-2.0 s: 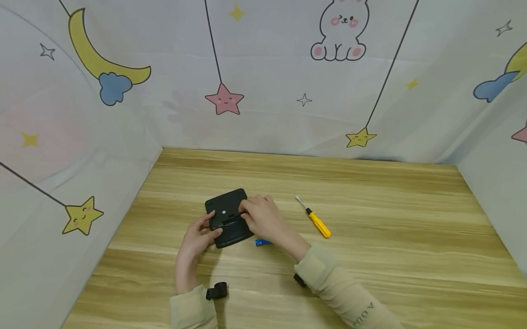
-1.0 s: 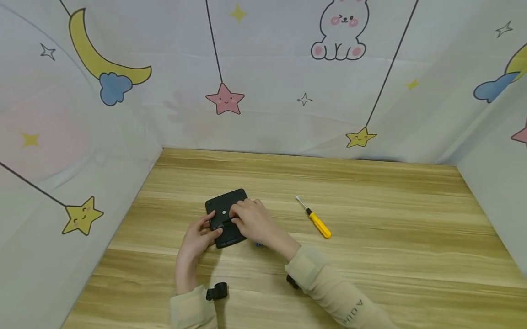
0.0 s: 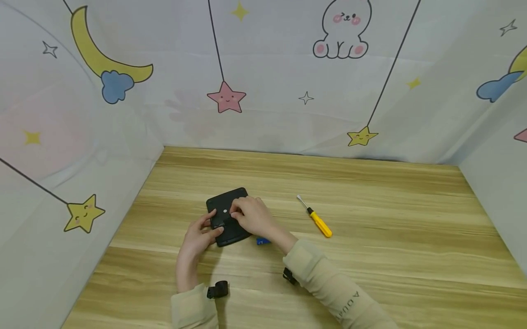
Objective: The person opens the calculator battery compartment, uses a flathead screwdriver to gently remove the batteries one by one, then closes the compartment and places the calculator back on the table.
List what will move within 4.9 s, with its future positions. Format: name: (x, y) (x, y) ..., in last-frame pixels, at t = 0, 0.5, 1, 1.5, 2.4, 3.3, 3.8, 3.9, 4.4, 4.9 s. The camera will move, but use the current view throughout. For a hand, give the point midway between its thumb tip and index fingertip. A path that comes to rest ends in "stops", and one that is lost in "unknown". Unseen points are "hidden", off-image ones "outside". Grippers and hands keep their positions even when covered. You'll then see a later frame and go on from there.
right hand: (227, 214) (227, 214) (228, 214) (227, 215) (226, 215) (226, 214) (238, 209) (242, 206) (249, 207) (249, 207)

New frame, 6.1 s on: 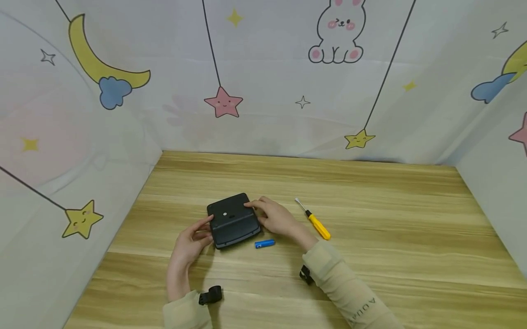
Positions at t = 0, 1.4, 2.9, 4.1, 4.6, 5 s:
black calculator: (233, 220) (234, 216) (235, 210) (235, 212) stops
left hand: (209, 226) (207, 219) (210, 211) stops
right hand: (247, 210) (248, 202) (251, 194) (250, 198) stops

